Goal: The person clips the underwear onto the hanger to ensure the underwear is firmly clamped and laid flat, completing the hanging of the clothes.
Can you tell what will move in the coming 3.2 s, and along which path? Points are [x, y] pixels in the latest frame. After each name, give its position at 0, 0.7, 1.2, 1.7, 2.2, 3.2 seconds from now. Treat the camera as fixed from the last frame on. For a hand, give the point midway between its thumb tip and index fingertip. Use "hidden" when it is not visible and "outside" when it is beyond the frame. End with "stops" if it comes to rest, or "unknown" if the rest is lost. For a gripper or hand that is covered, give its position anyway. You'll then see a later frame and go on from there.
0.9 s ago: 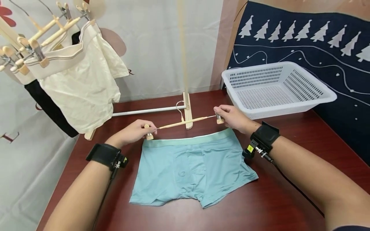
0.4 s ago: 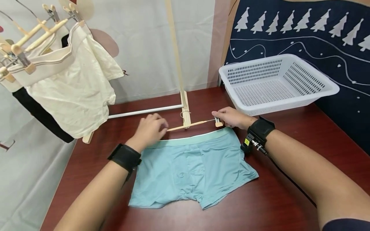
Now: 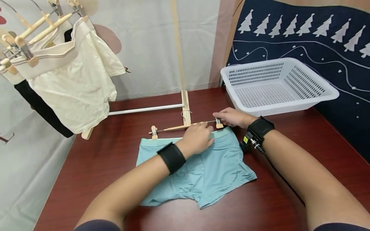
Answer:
left hand: [212, 136] [216, 136] [219, 133] [219, 133] [217, 131] [146, 135]
right hand: [221, 118] [219, 119] [220, 118] [222, 118] [221, 121] [190, 123]

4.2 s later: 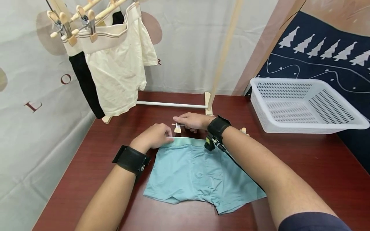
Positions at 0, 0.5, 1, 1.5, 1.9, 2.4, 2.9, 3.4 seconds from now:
wooden clip hanger: [207, 129] [207, 129] [207, 131] [207, 132] [207, 132] [209, 133] [210, 134] [174, 105]
teal boxer briefs: [199, 173] [199, 171] [200, 171] [200, 171] [206, 172] [207, 172] [207, 172] [179, 146]
left hand: [173, 141] [174, 137] [174, 133] [171, 134] [169, 137] [184, 129] [189, 137] [145, 114]
right hand: [178, 124] [178, 123] [177, 125] [185, 116] [228, 55] [225, 60] stops

